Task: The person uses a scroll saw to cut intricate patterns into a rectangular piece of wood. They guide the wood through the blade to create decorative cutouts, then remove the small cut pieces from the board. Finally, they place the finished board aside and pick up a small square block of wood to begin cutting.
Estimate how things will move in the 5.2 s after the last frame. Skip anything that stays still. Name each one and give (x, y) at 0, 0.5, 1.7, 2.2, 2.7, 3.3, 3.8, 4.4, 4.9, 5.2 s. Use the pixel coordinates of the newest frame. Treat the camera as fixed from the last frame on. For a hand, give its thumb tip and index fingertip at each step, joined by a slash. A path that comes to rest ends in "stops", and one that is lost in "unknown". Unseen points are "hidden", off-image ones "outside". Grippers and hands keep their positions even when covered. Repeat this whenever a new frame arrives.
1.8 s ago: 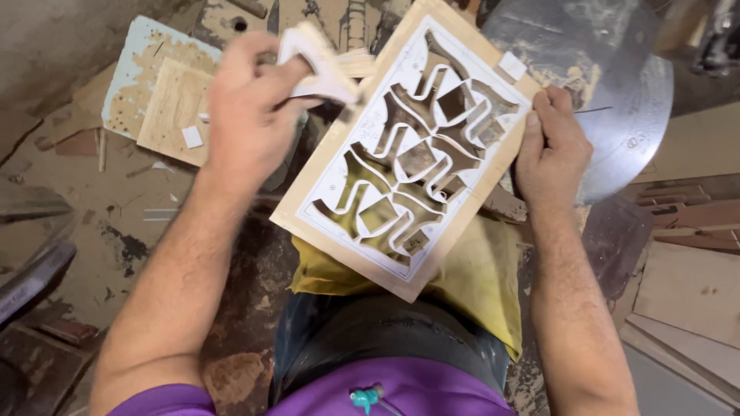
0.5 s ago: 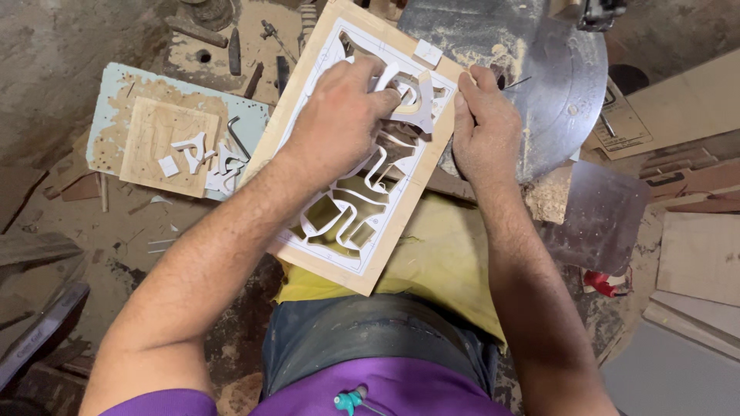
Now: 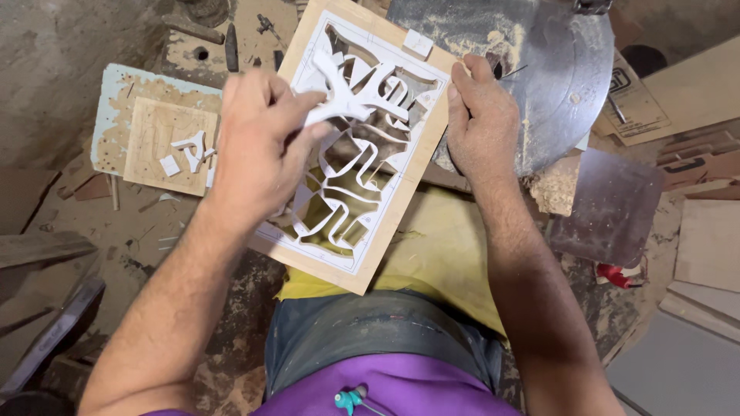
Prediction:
rectangular wooden fretwork board with white paper pattern: (353, 141) (342, 143) (345, 137) (344, 137) (346, 139) (350, 120) (367, 132) (356, 135) (351, 137) (346, 137)
bunch of white curved wooden cutouts: (341, 95) (382, 154) (326, 66) (326, 63) hidden hidden hidden hidden hidden hidden
bunch of white curved wooden cutouts: (192, 149) (192, 149) (192, 149) (192, 149) (192, 149) (198, 143) (175, 122) (303, 105) (323, 98) (327, 156)
left hand: (332, 134)/(324, 102) (369, 177)/(371, 157) (311, 79)/(301, 61) (316, 83)/(301, 70) (155, 148)/(147, 146) (216, 159)/(201, 146) (196, 140)/(181, 131) (301, 147)/(291, 125) (318, 131)/(309, 106) (323, 187)/(314, 164)
right hand: (454, 88)/(454, 69) (453, 86)/(454, 68) (451, 83)/(455, 62) (452, 83)/(455, 63) (451, 80)/(441, 57) (432, 69)/(426, 44) (467, 82)/(464, 57) (457, 82)/(457, 59) stops

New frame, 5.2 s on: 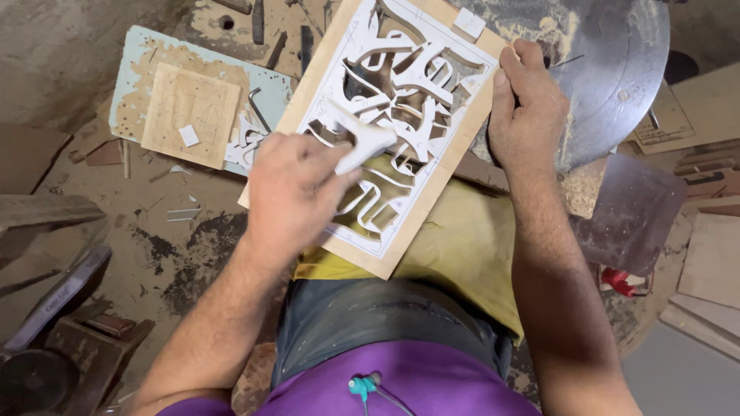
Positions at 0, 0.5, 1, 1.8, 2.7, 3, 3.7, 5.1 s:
rectangular wooden fretwork board with white paper pattern: (379, 121) (376, 130) (399, 127) (396, 103) (401, 105) (402, 107) (401, 119) (387, 117)
bunch of white curved wooden cutouts: (361, 139) (396, 174) hidden hidden hidden hidden hidden hidden
bunch of white curved wooden cutouts: (246, 141) (246, 141) (246, 141) (262, 133) (254, 124) (230, 128) (333, 165) (371, 197)
left hand: (356, 171)/(348, 146) (386, 198)/(376, 178) (324, 175)/(304, 149) (277, 154)/(241, 131) (263, 144)/(247, 133) (242, 146)/(225, 132) (328, 194)/(314, 162) (356, 215)/(344, 210)
right hand: (502, 72)/(506, 50) (501, 72)/(506, 50) (508, 74)/(508, 48) (486, 52)/(483, 30) (504, 53)/(499, 23) (509, 62)/(508, 35) (508, 62)/(510, 39) (512, 68)/(507, 42)

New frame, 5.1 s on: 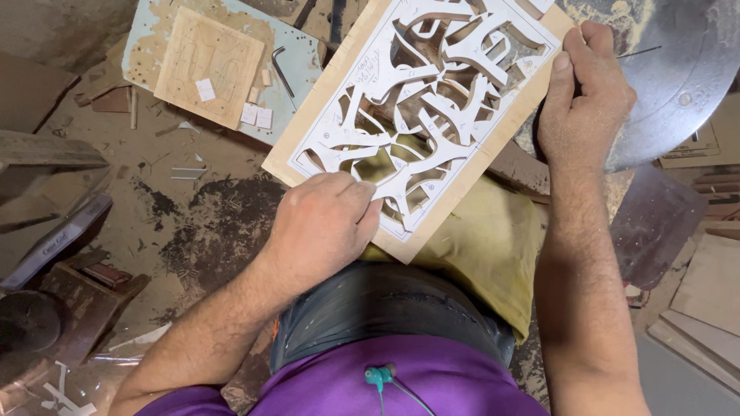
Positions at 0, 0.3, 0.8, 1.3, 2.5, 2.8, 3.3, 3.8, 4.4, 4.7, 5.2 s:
rectangular wooden fretwork board with white paper pattern: (419, 102) (419, 100) (433, 100) (438, 98) (410, 93) (395, 89) (406, 167) (563, 267) (631, 277) (617, 239) (616, 243)
left hand: (376, 205)/(363, 199) (377, 205)/(363, 191) (346, 203)/(304, 136) (353, 203)/(315, 139) (273, 144)/(286, 143) (253, 135)/(267, 131) (254, 115)/(270, 111) (568, 160)/(562, 152) (522, 190)/(513, 184) (406, 200)/(401, 194) (350, 212)/(346, 203)
right hand: (566, 63)/(565, 33) (566, 57)/(563, 30) (568, 58)/(568, 27) (570, 59)/(569, 30) (561, 48)/(571, 19) (562, 59)/(575, 34) (585, 227)/(570, 199) (629, 411)/(632, 381) (585, 341)/(587, 334) (579, 288)/(579, 284) (561, 279)/(561, 278)

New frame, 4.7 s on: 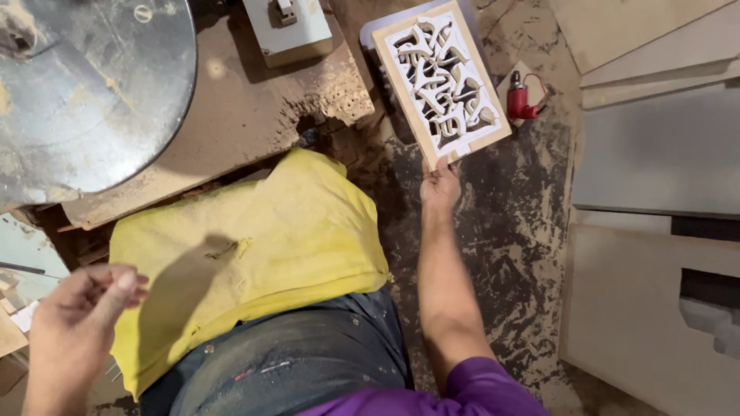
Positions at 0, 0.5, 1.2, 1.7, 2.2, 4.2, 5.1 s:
rectangular wooden fretwork board with white paper pattern: (442, 83) (441, 86) (405, 131) stops
left hand: (127, 280)/(132, 274) (141, 313)/(141, 306) (86, 176)/(60, 159) (96, 71)/(79, 43) (81, 61)/(59, 23) (88, 301)/(73, 307) (83, 296)/(68, 295)
right hand: (446, 153)/(448, 147) (430, 159)/(432, 156) (309, 110)/(313, 104) outside outside (300, 145)/(298, 130) (229, 279)/(230, 267)

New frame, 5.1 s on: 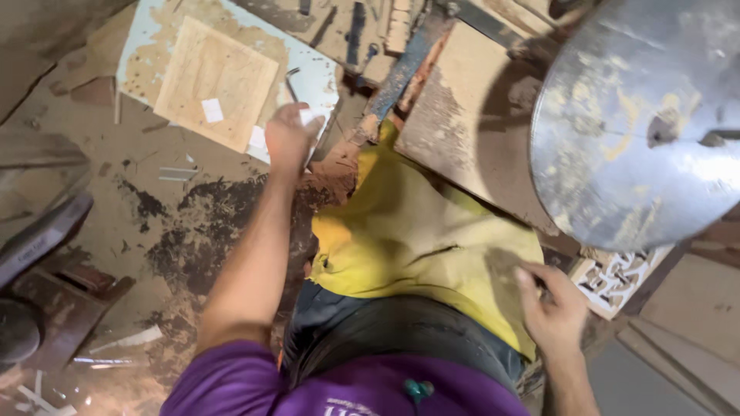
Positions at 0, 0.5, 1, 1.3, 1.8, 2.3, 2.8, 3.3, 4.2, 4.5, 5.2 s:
small square white-topped wooden block: (310, 118) (464, 271) (574, 322) (573, 312) (577, 290) (577, 288) (575, 286) stops
left hand: (323, 126)/(308, 110) (467, 280)/(462, 251) (525, 292)/(523, 276) (472, 185)/(459, 173) (454, 159)/(440, 148) (522, 177)/(499, 163) (520, 183)/(494, 175) (510, 184)/(487, 181) (491, 165)/(480, 162) (523, 197)/(514, 191) (543, 204)/(537, 200)
right hand: (519, 271)/(525, 264) (460, 291)/(475, 261) (553, 319)/(573, 310) (557, 305)/(574, 303) (561, 294)/(576, 281) (572, 284)/(590, 274) (574, 271)/(592, 266) (563, 280)/(576, 282) (545, 303)/(561, 304) (555, 301)/(563, 303) (565, 281)/(568, 286)

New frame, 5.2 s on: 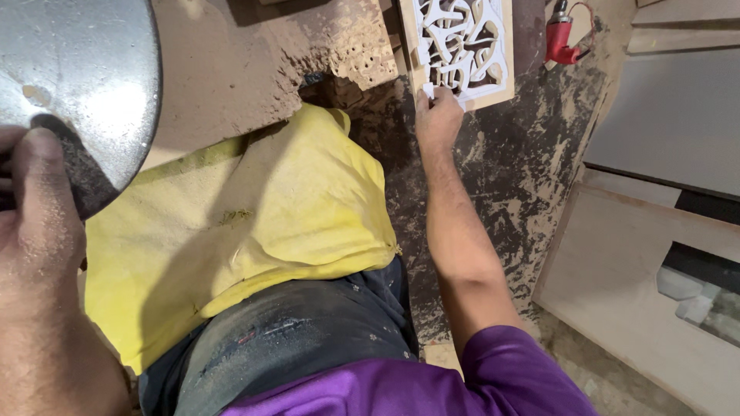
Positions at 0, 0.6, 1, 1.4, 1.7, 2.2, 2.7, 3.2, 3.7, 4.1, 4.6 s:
small square white-topped wooden block: (428, 90) (430, 79) (426, 66) (428, 62) (428, 63) (427, 51) hidden hidden hidden hidden hidden
small square white-topped wooden block: hidden hidden hidden hidden hidden hidden outside outside outside outside (93, 68)
left hand: (42, 167)/(55, 160) (49, 167)/(60, 158) (51, 163)/(62, 161) (51, 161)/(68, 178) (54, 153)/(77, 165) (60, 144)/(52, 135) (160, 193)/(156, 193) (48, 173)/(18, 152) (11, 233)/outside outside (167, 125)/(19, 50)
right hand: (421, 92)/(434, 92) (424, 83)/(435, 82) (422, 67)/(432, 67) (423, 66)/(434, 64) (422, 68)/(434, 67) (437, 82)/(454, 74) (478, 123)/(486, 112) (513, 107)/(522, 90) (441, 61)/(449, 46) (402, 64)/(399, 55) (402, 36)/(410, 17)

